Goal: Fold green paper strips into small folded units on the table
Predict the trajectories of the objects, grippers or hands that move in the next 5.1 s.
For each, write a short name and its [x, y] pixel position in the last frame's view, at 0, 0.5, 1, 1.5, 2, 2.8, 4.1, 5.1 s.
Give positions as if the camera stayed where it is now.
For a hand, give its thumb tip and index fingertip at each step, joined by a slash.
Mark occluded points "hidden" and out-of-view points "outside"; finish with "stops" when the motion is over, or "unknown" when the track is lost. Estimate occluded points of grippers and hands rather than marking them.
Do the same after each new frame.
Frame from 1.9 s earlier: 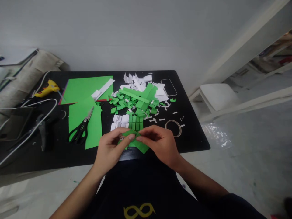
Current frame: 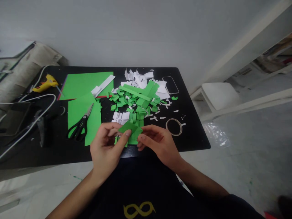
folded green paper strip: [130, 132] [132, 135] [137, 135] [137, 136] [138, 136] [137, 136] [133, 123] [136, 125]
left hand: [129, 131]/[121, 128] [134, 138]/[139, 130] [131, 139]/[141, 135] [131, 138]/[139, 139] [131, 139]/[139, 140] [131, 139]/[138, 139] [137, 134]/[133, 137] [139, 133]/[132, 135]
right hand: [136, 137]/[138, 132] [139, 134]/[137, 132] [138, 137]/[137, 134] [138, 138]/[137, 135] [140, 136]/[137, 136] [137, 140]/[136, 135] [141, 131]/[144, 128] [140, 133]/[145, 132]

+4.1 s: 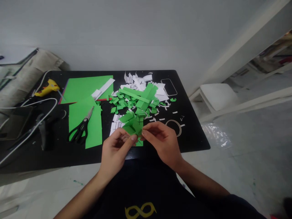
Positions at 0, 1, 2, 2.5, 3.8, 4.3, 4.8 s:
folded green paper strip: [133, 125] [136, 127] [136, 134] [136, 135] [135, 131] [133, 136] [135, 136]
left hand: [136, 135]/[133, 138] [138, 135]/[132, 137] [132, 136]/[134, 135] [133, 138]/[136, 135] [134, 136]/[136, 131] [135, 134]/[133, 134] [133, 131]/[134, 133]
right hand: [140, 132]/[143, 130] [139, 134]/[144, 133] [144, 136]/[140, 136] [143, 137]/[139, 134] [140, 138]/[143, 132] [140, 133]/[142, 128] [136, 134]/[140, 134]

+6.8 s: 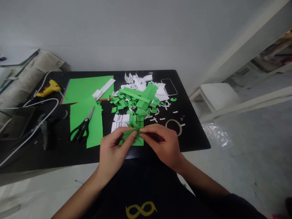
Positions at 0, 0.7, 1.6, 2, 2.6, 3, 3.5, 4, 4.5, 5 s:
folded green paper strip: [133, 133] [138, 133] [137, 128] [137, 129] [140, 130] [137, 128] [138, 131] [137, 128] [135, 131] [144, 138]
left hand: [135, 133]/[136, 131] [140, 139]/[145, 127] [136, 130]/[135, 137] [136, 131]/[135, 133] [137, 135]/[138, 137] [137, 135]/[126, 129] [136, 133]/[136, 131] [138, 133]/[135, 135] [134, 132]/[133, 137] [140, 136]/[139, 131]
right hand: [141, 134]/[139, 132] [143, 132]/[141, 129] [140, 133]/[141, 129] [140, 136]/[141, 128] [141, 132]/[147, 127] [141, 135]/[143, 129] [141, 135]/[142, 132] [137, 135]/[142, 131] [138, 135]/[140, 132] [149, 138]/[147, 132]

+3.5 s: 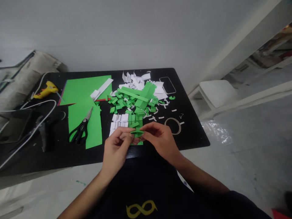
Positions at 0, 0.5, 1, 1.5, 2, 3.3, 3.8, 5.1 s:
folded green paper strip: [136, 130] [136, 128] [133, 131] [143, 137] [150, 140] [151, 136] stops
left hand: [134, 132]/[134, 131] [136, 132]/[133, 134] [133, 131]/[131, 136] [139, 136]/[138, 131] [143, 143]/[152, 139] [146, 143]/[150, 140] [146, 143]/[151, 138] [150, 147]/[151, 138]
right hand: [140, 134]/[140, 131] [135, 134]/[140, 131] [137, 135]/[138, 131] [148, 137]/[146, 131] [155, 134]/[150, 135] [158, 140]/[151, 137] [158, 144]/[150, 137] [158, 148]/[154, 134]

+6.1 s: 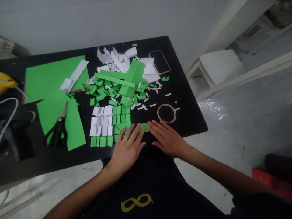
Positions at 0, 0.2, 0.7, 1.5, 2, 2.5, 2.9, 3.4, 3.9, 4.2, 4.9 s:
folded green paper strip: [143, 127] [143, 127] [145, 127] [144, 127] [144, 127] [144, 127] [144, 127] [144, 127] [144, 128] [144, 128] [132, 122]
left hand: [143, 140]/[145, 128] [142, 140]/[145, 128] [143, 141]/[145, 128] [143, 140]/[145, 128] [142, 140]/[145, 128] [142, 140]/[145, 127] [142, 140]/[146, 128] [142, 140]/[145, 128] [140, 136]/[143, 127] [140, 131]/[140, 123] [129, 130]/[125, 134]
right hand: [151, 142]/[146, 126] [153, 143]/[148, 127] [156, 142]/[151, 129] [156, 140]/[152, 130] [154, 140]/[151, 130] [155, 138]/[151, 130] [156, 138]/[151, 130] [155, 131]/[148, 125] [154, 129]/[146, 123] [153, 128]/[147, 125] [134, 132]/[139, 120]

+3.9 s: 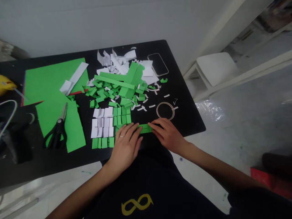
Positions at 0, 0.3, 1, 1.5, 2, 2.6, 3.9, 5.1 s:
folded green paper strip: [144, 128] [144, 129] [132, 123] [129, 126] [127, 126] stops
left hand: [140, 137]/[143, 127] [140, 131]/[140, 124] [129, 131]/[126, 134] [126, 132]/[124, 130] [125, 131]/[124, 130] [127, 135]/[127, 132] [122, 137]/[128, 139] [127, 133]/[124, 132]
right hand: [153, 129]/[146, 124] [153, 129]/[147, 126] [134, 133]/[139, 120] [127, 135]/[132, 130] [126, 136]/[131, 129] [127, 139]/[134, 131] [128, 135]/[134, 130] [128, 137]/[138, 126]

